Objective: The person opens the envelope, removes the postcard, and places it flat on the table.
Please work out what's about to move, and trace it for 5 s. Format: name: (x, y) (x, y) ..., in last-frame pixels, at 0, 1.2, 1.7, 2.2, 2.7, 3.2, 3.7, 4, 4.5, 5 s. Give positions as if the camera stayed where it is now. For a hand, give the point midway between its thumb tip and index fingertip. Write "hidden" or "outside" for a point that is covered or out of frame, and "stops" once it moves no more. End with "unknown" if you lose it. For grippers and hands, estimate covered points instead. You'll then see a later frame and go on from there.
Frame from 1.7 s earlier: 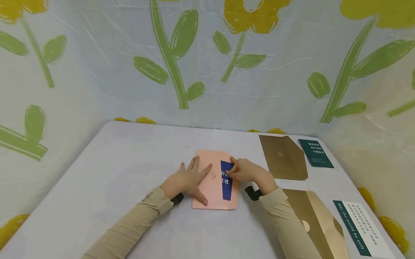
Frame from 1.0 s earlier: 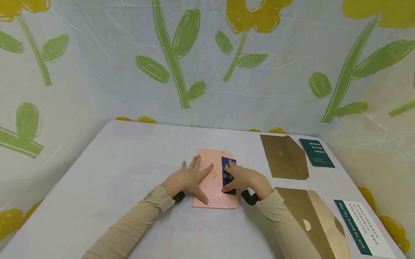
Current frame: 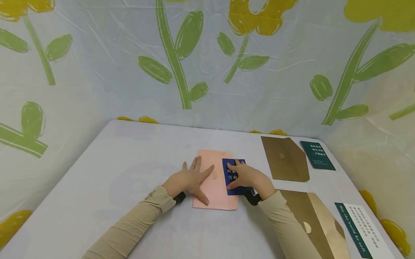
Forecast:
pink envelope: hidden (216, 180) (216, 179) (216, 179) (216, 179) (216, 180) (217, 182) (217, 182) (216, 186) (216, 193)
blue postcard with white text: (237, 176) (249, 176) (252, 175) (253, 175) (253, 176) (253, 175) (253, 175) (253, 176) (253, 176) (253, 179)
right hand: (227, 177) (240, 175) (245, 174) unknown

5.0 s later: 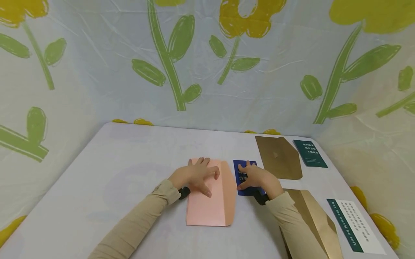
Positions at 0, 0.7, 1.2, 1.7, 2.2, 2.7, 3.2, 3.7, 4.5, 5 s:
pink envelope: (210, 192) (207, 196) (208, 195) (208, 188) (208, 180) (207, 170) (206, 160) (205, 153) (194, 148) (179, 148)
blue postcard with white text: (247, 178) (248, 184) (248, 184) (248, 184) (247, 180) (246, 174) (244, 165) (241, 158) (238, 152) (233, 150)
left hand: (214, 188) (212, 192) (217, 210) (217, 203) (219, 193) (221, 183) (221, 170) (219, 160) (205, 155) (190, 156)

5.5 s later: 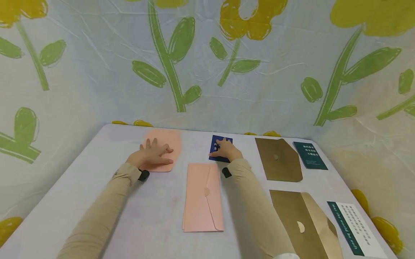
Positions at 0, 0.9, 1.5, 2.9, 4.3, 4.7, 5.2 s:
pink envelope: (161, 150) (139, 153) (126, 154) (104, 176) (70, 221) (66, 225) (63, 226)
blue postcard with white text: (221, 149) (204, 148) (189, 147) (152, 170) (122, 232) stops
left hand: (172, 158) (150, 162) (135, 163) (113, 188) (81, 237) (79, 240) (77, 243)
right hand: (215, 147) (200, 149) (185, 152) (146, 181) (116, 254) (111, 247) (108, 249)

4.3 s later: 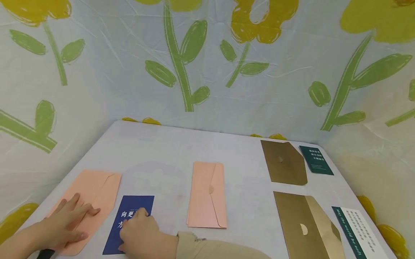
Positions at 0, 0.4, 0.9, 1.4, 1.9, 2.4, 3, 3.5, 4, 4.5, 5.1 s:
left hand: (91, 225) (90, 228) (88, 230) (92, 222) (95, 219) (94, 221) (114, 206) (183, 177) (208, 185) (214, 194) unknown
right hand: (124, 243) (119, 236) (117, 238) (118, 237) (121, 231) (120, 234) (128, 220) (191, 172) (225, 173) (217, 190) (216, 193)

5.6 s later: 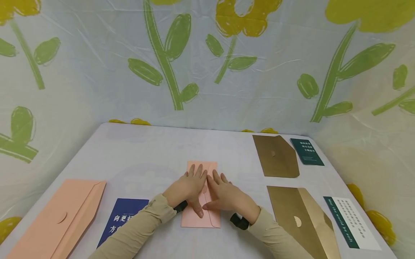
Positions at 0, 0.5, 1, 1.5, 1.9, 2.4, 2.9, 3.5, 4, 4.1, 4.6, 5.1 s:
right hand: (206, 192) (206, 191) (206, 190) (207, 190) (208, 188) (223, 188) (221, 193) stops

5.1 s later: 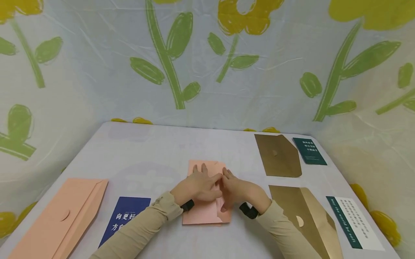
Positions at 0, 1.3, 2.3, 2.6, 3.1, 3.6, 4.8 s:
dark green postcard: hidden (217, 196) (221, 197) (223, 195) (224, 195) (225, 194) (227, 194)
left hand: (222, 183) (217, 192) (221, 190) (217, 196) (219, 194) stops

